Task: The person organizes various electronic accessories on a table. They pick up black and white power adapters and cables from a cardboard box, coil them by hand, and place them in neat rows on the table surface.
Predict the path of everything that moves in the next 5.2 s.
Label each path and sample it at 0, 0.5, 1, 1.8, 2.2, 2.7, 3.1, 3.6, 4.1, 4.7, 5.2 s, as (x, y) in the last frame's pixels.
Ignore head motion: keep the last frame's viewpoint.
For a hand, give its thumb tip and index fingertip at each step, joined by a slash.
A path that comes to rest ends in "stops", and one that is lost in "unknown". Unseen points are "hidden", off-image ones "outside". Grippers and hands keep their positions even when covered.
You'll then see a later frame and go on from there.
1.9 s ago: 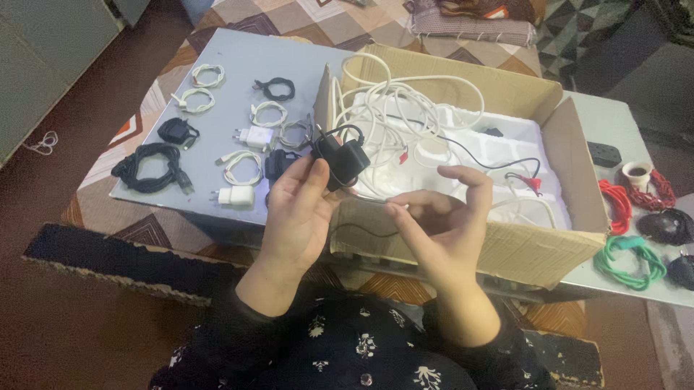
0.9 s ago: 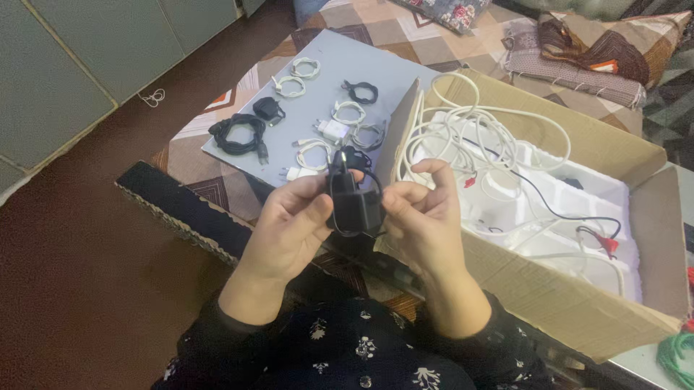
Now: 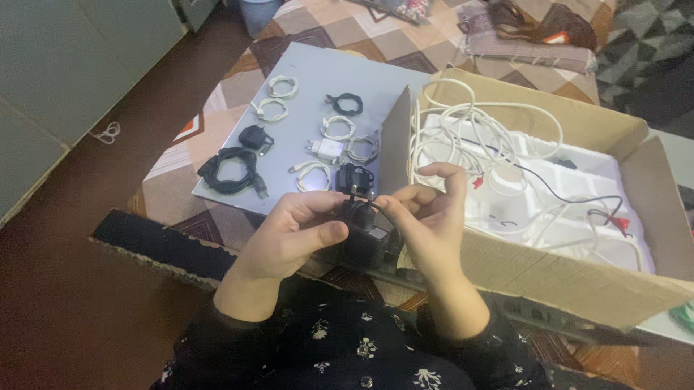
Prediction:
black power adapter with thin cord: (365, 233) (379, 226) (399, 226) (432, 195) (457, 193) (492, 211) (520, 221) (517, 222) (472, 209) (437, 229) (431, 246)
left hand: (346, 229)/(367, 211) (367, 237)/(380, 210) (392, 239)/(409, 204) (427, 209)/(431, 171) (443, 201)/(443, 168) (475, 212)/(477, 188) (502, 223)/(500, 195) (505, 229)/(505, 204) (459, 217)/(464, 192) (422, 233)/(439, 213) (421, 247)/(438, 235)
right hand: (384, 200)/(423, 170) (422, 200)/(469, 175) (439, 224)/(499, 202) (447, 244)/(490, 231) (472, 250)/(529, 236) (502, 256)/(552, 236) (540, 269)/(543, 251) (544, 275)/(540, 252) (500, 254)/(508, 243) (461, 242)/(466, 230) (468, 240)/(467, 227)

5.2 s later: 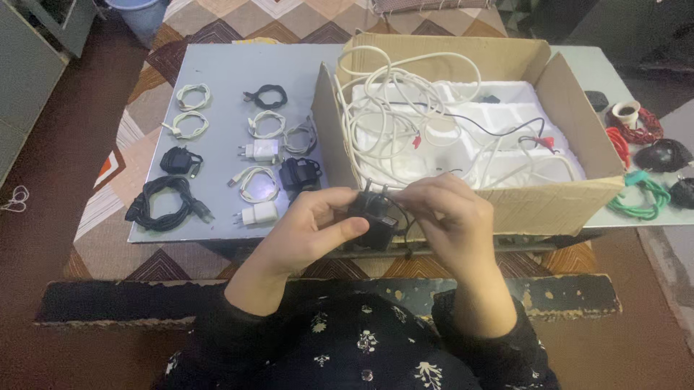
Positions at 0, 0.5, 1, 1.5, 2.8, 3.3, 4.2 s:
black power adapter with thin cord: (374, 220) (377, 222) (385, 198) (402, 170) (444, 162) (406, 144) (389, 194)
left hand: (364, 225)/(378, 207) (379, 237)/(382, 202) (388, 213)/(386, 179) (403, 184)/(394, 147) (436, 174)/(422, 147) (395, 154)/(398, 132) (375, 197)/(393, 176)
right hand: (407, 204)/(401, 191) (426, 184)/(438, 180) (420, 191)/(434, 181) (432, 199)/(431, 187) (475, 208)/(466, 188) (440, 193)/(433, 172) (418, 185)/(416, 167)

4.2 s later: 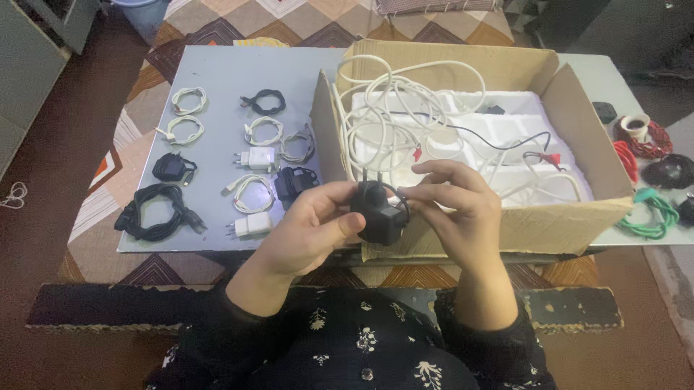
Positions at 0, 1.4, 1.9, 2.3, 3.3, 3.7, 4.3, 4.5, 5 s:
black power adapter with thin cord: (377, 213) (390, 239) (379, 227) (384, 224) (436, 229) (477, 238) (495, 234) (493, 234) (487, 209)
left hand: (362, 218)/(382, 195) (397, 259)/(398, 215) (384, 247)/(383, 204) (386, 245)/(390, 202) (443, 249)/(448, 208) (482, 263)/(490, 219) (495, 258)/(503, 216) (491, 256)/(500, 214) (486, 231)/(485, 190)
right hand: (409, 203)/(406, 185) (424, 230)/(423, 216) (412, 238)/(412, 220) (418, 224)/(419, 219) (460, 237)/(463, 212) (512, 225)/(507, 222) (514, 201)/(507, 192) (520, 194)/(512, 184) (536, 197)/(556, 196)

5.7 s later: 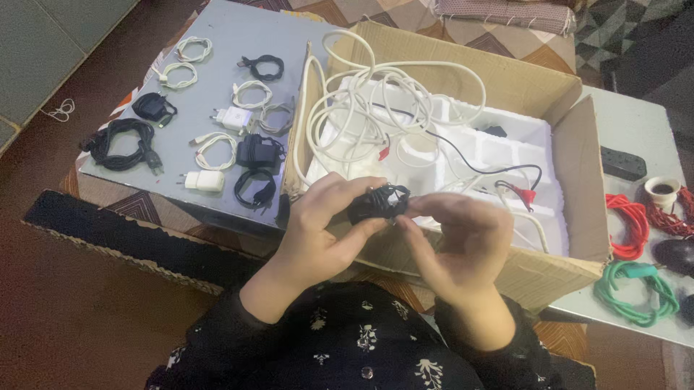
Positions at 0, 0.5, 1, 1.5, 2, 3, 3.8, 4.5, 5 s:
black power adapter with thin cord: (378, 204) (387, 207) (383, 210) (381, 214) (382, 223) (359, 230) (319, 200) (256, 179) (203, 162)
left hand: (379, 222)/(379, 180) (383, 222)/(389, 184) (383, 229)/(386, 186) (381, 234)/(388, 192) (384, 243)/(390, 199) (353, 242)/(371, 205) (323, 219)/(340, 186) (265, 193)/(289, 162) (208, 172)/(230, 141)
right hand: (403, 228)/(452, 203) (414, 222)/(456, 187) (416, 215)/(468, 185) (409, 221)/(461, 172) (405, 219)/(455, 187) (393, 237)/(444, 173) (357, 207)/(411, 139) (302, 219)/(341, 144) (282, 181)/(316, 128)

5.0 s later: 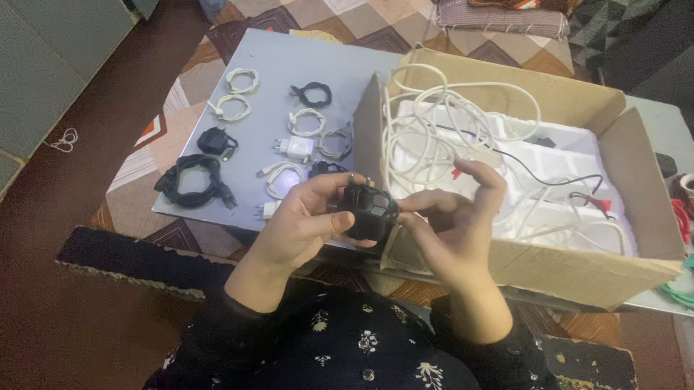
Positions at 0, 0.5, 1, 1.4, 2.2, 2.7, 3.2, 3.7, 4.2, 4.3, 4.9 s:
black power adapter with thin cord: (370, 212) (326, 221) (219, 128) (237, 119) (256, 145) stops
black two-pin power cord: (534, 177) (534, 177) (534, 177) (534, 177) (534, 177) (534, 177) (534, 177) (534, 177) (534, 177) (534, 177) (550, 178)
left hand: (350, 217)/(363, 184) (308, 233)/(323, 196) (215, 141)/(203, 122) (232, 124)/(225, 115) (250, 141)/(244, 138) (247, 140)/(234, 132) (260, 113)/(249, 103) (383, 153)/(385, 125) (473, 190)/(480, 160) (475, 189)/(482, 159) (477, 194)/(474, 161)
right hand: (409, 217)/(458, 167) (357, 232)/(356, 172) (335, 218)/(360, 173) (324, 215)/(353, 174) (335, 212)/(362, 172) (340, 215)/(366, 175) (404, 210)/(443, 176) (570, 213)/(628, 202) (681, 207)/outside (693, 198)/outside (618, 178)/(613, 137)

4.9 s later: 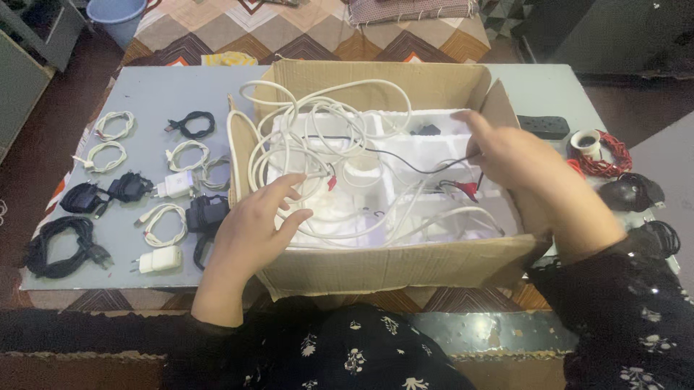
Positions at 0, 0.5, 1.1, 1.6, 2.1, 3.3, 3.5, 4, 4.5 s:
black two-pin power cord: (420, 170) (446, 111) (451, 131) (482, 67) (522, 52) (377, 69) (367, 95) (320, 168) (255, 219)
left hand: (308, 212)/(301, 177) (310, 213)/(304, 181) (309, 211)/(303, 189) (318, 216)/(316, 184) (383, 158)/(385, 118) (189, 98)/(209, 43) (167, 126)/(203, 87) (100, 186)/(126, 127) (79, 256)/(88, 195)
right hand: (474, 160)/(461, 118) (502, 98)/(529, 40) (501, 118)/(504, 71) (559, 32)/outside outside (532, 108)/(546, 88) (542, 135)/(539, 126) (483, 228)/(483, 196) (316, 312)/(294, 247)

